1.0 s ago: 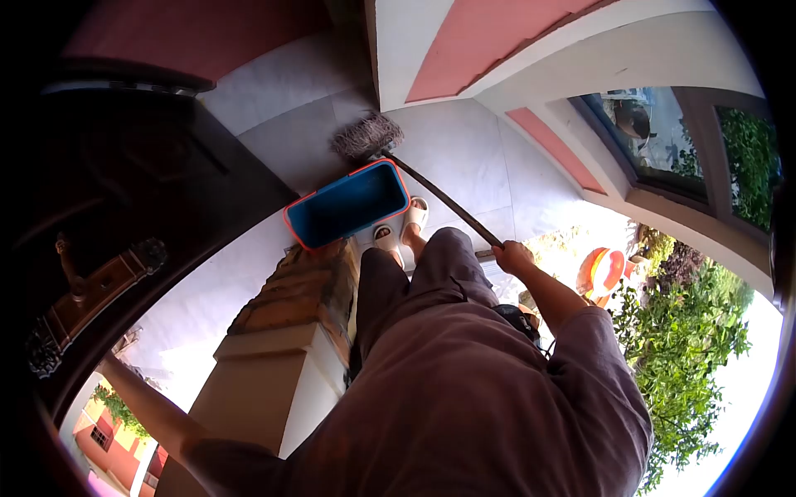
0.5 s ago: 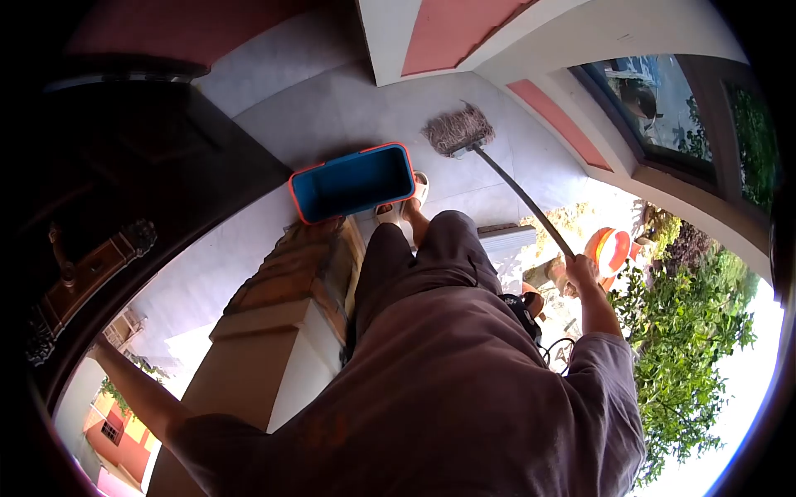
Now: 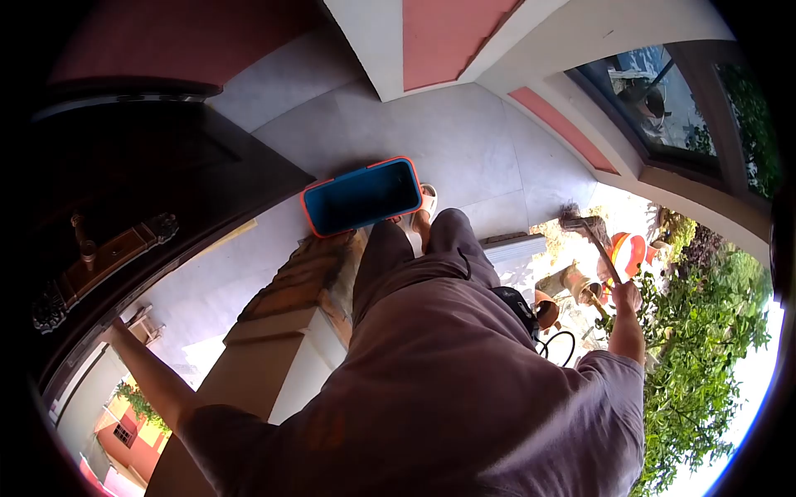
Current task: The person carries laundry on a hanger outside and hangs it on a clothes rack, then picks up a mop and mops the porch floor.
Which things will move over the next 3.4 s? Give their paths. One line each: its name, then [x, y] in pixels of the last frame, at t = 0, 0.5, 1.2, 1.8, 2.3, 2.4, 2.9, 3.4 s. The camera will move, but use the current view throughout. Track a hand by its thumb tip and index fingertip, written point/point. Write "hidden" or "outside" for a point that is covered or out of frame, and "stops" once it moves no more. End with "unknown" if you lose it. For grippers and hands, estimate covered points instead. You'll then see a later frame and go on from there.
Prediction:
string mop with long handle: [597, 244] [568, 198] [562, 177] [634, 269] [572, 251] [564, 255] [614, 269] [592, 335]
dark brown door: [134, 193] [142, 175] [154, 94] [178, 65] [199, 57] [202, 65] stops
left hand: [78, 303]/[81, 296] [73, 282]/[78, 273] [74, 146]/[77, 146] unknown
right hand: [616, 283]/[621, 290] [606, 288]/[607, 296] [598, 246]/[597, 248] [640, 311]/[640, 317] [597, 339]/[595, 343] [585, 335]/[584, 340] [596, 315]/[592, 320] [552, 358]/[543, 360]

